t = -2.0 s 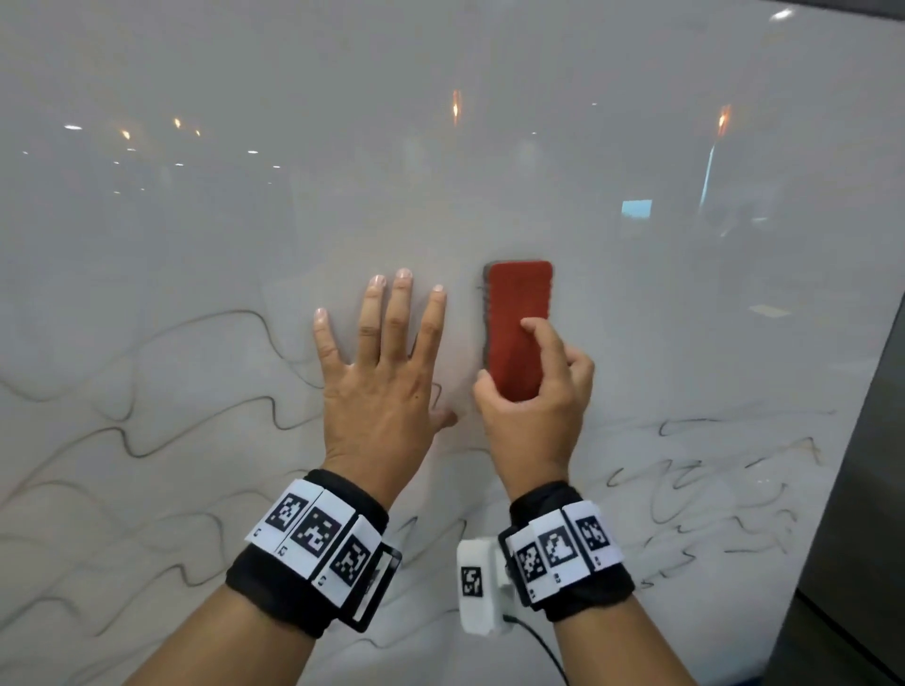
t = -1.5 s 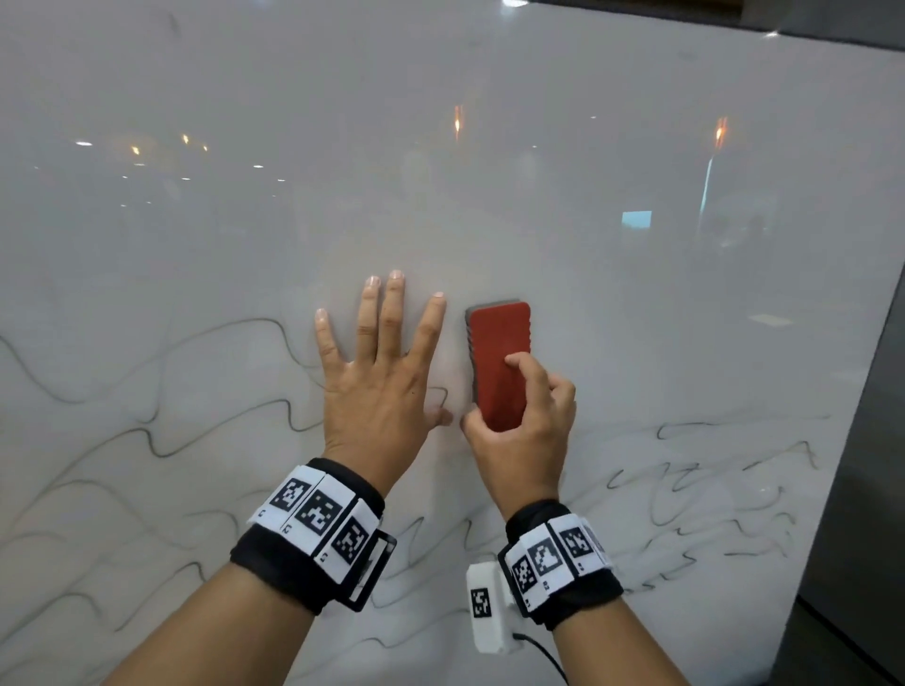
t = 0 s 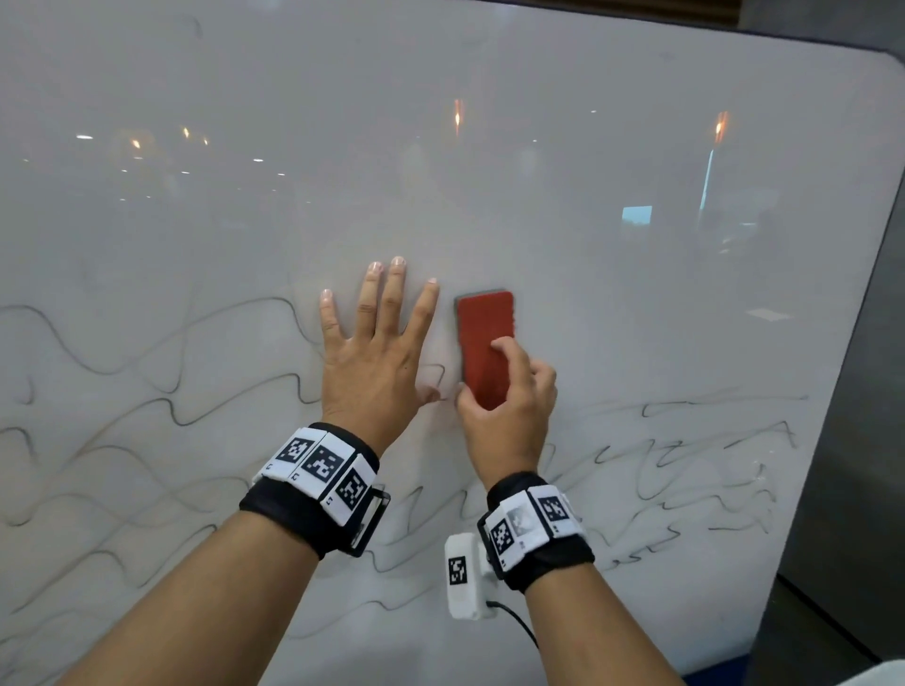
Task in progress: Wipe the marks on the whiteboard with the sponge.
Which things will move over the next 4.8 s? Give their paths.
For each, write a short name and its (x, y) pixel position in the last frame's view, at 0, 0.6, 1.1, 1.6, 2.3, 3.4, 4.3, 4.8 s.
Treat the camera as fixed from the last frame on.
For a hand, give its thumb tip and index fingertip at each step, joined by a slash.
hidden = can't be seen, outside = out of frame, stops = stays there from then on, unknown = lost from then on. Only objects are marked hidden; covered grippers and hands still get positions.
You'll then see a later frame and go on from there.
red sponge eraser: (485, 349) (483, 344) (427, 361) (405, 352) (352, 362) (316, 327) (282, 346) (245, 387)
left hand: (440, 392)/(422, 283) (396, 410)/(382, 281) (389, 407)/(371, 282) (369, 409)/(343, 284) (332, 408)/(294, 281) (271, 421)/(225, 289) (247, 424)/(195, 292) (240, 421)/(167, 288)
right hand: (462, 385)/(489, 341) (450, 376)/(487, 339) (402, 398)/(431, 352) (389, 392)/(410, 345) (332, 403)/(355, 355) (295, 372)/(314, 323) (276, 397)/(280, 343) (269, 432)/(260, 358)

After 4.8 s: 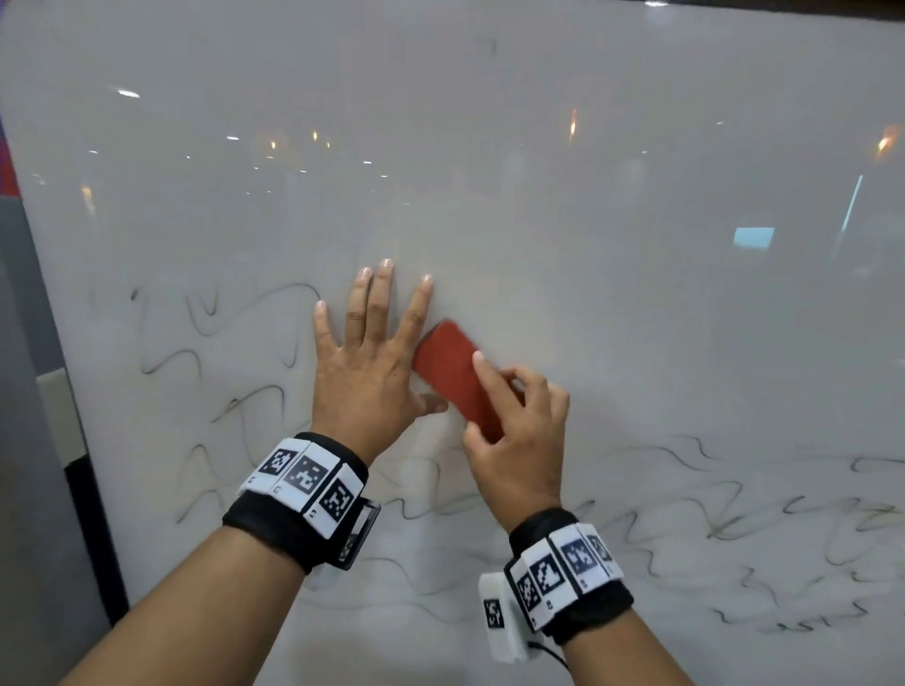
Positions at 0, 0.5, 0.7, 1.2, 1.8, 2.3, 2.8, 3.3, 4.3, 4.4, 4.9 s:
red sponge eraser: (462, 378) (489, 343) (449, 373) (439, 381) (432, 335) (391, 386) (426, 349) (357, 367) (355, 304) (333, 309) (274, 356)
left hand: (447, 408)/(416, 281) (416, 405)/(386, 279) (415, 406)/(384, 280) (397, 414)/(369, 286) (378, 413)/(347, 286) (360, 413)/(329, 284) (345, 413)/(309, 284) (319, 413)/(281, 285) (292, 407)/(244, 284) (293, 406)/(244, 283) (258, 402)/(204, 279)
right hand: (475, 422)/(483, 353) (491, 391)/(527, 330) (458, 419)/(487, 354) (453, 424)/(471, 364) (434, 383)/(463, 324) (401, 427)/(423, 367) (417, 392)/(452, 336) (361, 409)/(386, 347) (358, 352)/(383, 292) (335, 358)/(363, 297) (288, 403)/(304, 335)

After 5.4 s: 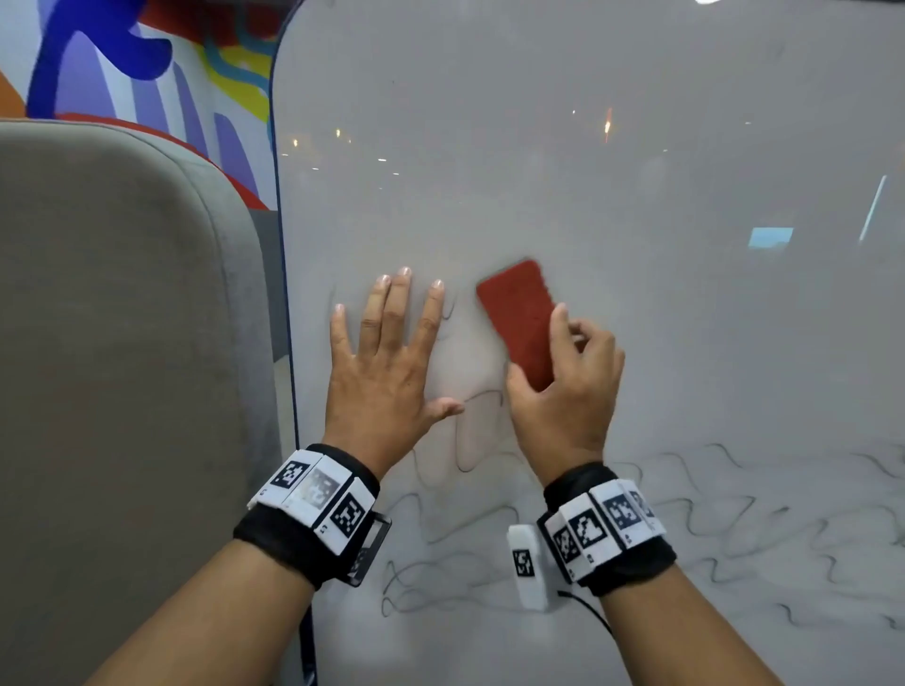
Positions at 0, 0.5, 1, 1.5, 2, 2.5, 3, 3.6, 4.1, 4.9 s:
red sponge eraser: (525, 322) (499, 307) (446, 349) (435, 356) (434, 306) (407, 306) (403, 381) (399, 353) (410, 411) (439, 440)
left hand: (460, 407)/(427, 289) (447, 408)/(391, 292) (439, 411)/(367, 299) (435, 411)/(357, 308) (433, 413)/(343, 326) (434, 411)/(331, 322) (426, 413)/(320, 332) (409, 421)/(322, 338) (388, 460)/(335, 364) (415, 450)/(405, 352)
right hand: (516, 368)/(558, 310) (494, 354)/(537, 293) (455, 395)/(482, 325) (455, 399)/(466, 328) (446, 357)/(466, 277) (434, 356)/(425, 277) (444, 413)/(399, 351) (433, 401)/(410, 327) (433, 458)/(430, 389) (455, 477)/(444, 408)

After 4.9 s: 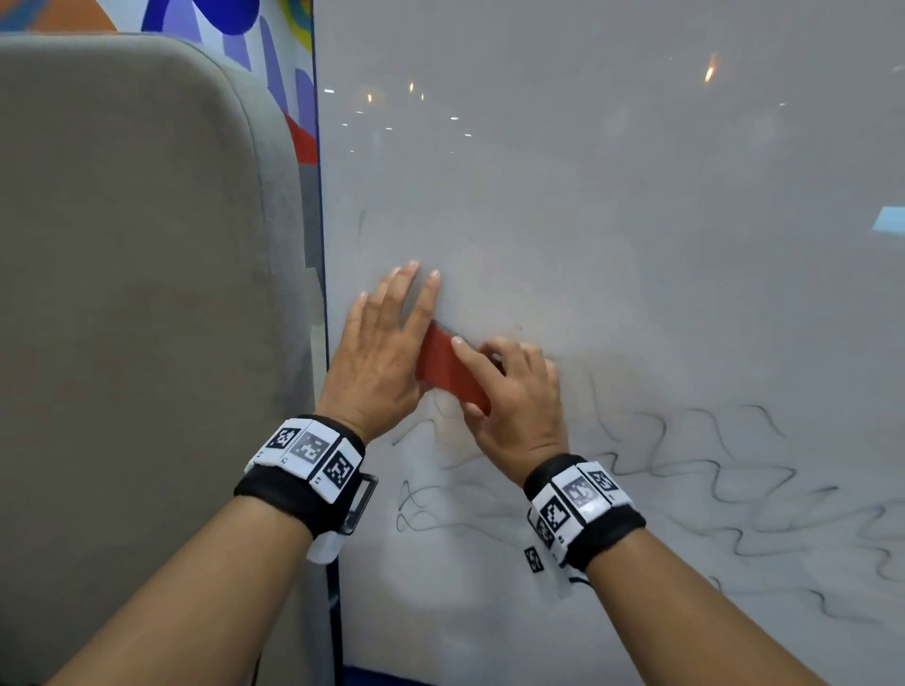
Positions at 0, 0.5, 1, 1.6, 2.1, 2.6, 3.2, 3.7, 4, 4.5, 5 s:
red sponge eraser: (457, 368) (524, 339) (520, 365) (550, 378) (562, 418) (613, 383) (635, 368) (643, 386) (656, 415) (648, 402) (650, 410)
left hand: (434, 376)/(428, 276) (427, 388)/(446, 286) (429, 393)/(450, 294) (460, 406)/(473, 324) (481, 411)/(495, 334) (507, 412)/(527, 334) (515, 408)/(571, 325) (538, 422)/(586, 326) (603, 431)/(652, 364) (613, 412)/(650, 362) (620, 430)/(650, 371)
right hand: (470, 406)/(463, 337) (551, 381)/(541, 319) (552, 394)/(537, 337) (576, 407)/(570, 352) (593, 427)/(569, 389) (629, 415)/(632, 359) (643, 413)/(661, 349) (638, 434)/(680, 376) (655, 444)/(661, 389) (753, 440)/(835, 361) (769, 429)/(848, 357)

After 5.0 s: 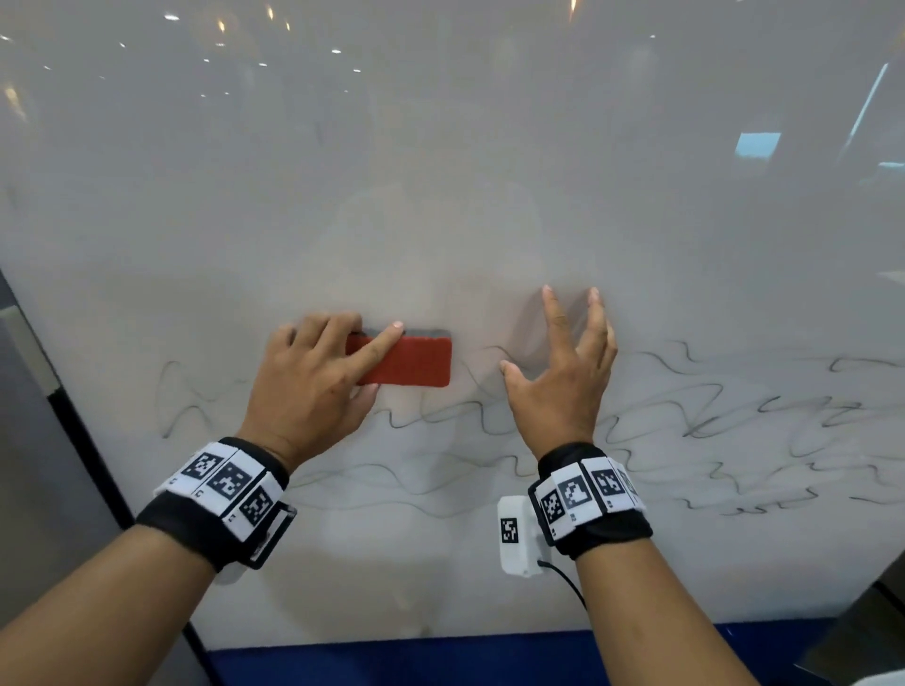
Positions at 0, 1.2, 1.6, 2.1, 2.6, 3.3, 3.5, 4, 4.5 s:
red sponge eraser: (396, 359) (444, 341) (458, 332) (484, 387) (496, 359) (508, 348) (520, 388) (494, 384) (538, 391)
left hand: (370, 382)/(390, 322) (419, 373)/(421, 309) (434, 370)/(442, 302) (448, 398)/(479, 348) (466, 388)/(483, 323) (482, 382)/(491, 315) (484, 407)/(513, 350) (468, 415)/(481, 352) (504, 410)/(527, 355)
right hand: (505, 361)/(549, 289) (540, 346)/(573, 285) (540, 349)/(568, 286) (546, 345)/(573, 286) (593, 376)/(636, 310) (597, 382)/(635, 317) (596, 380)/(634, 316) (608, 383)/(641, 319) (612, 385)/(644, 323)

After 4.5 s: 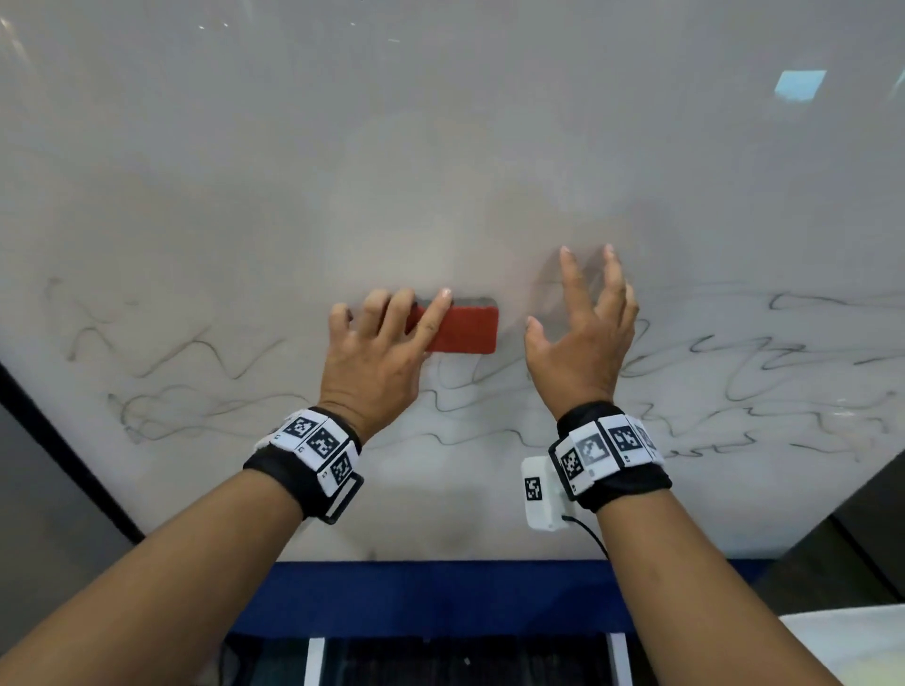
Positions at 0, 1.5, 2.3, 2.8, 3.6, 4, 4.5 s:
red sponge eraser: (450, 327) (526, 288) (553, 296) (589, 309) (616, 334) (637, 343) (617, 323)
left hand: (415, 346)/(436, 287) (513, 336)/(498, 264) (562, 329)/(521, 279) (583, 343)/(565, 288) (598, 375)/(594, 314) (621, 380)/(619, 323) (621, 355)/(595, 307)
right hand: (532, 322)/(566, 253) (604, 330)/(648, 265) (648, 326)/(694, 268) (636, 351)/(700, 275) (666, 350)/(745, 281) (680, 354)/(750, 286) (684, 354)/(752, 286)

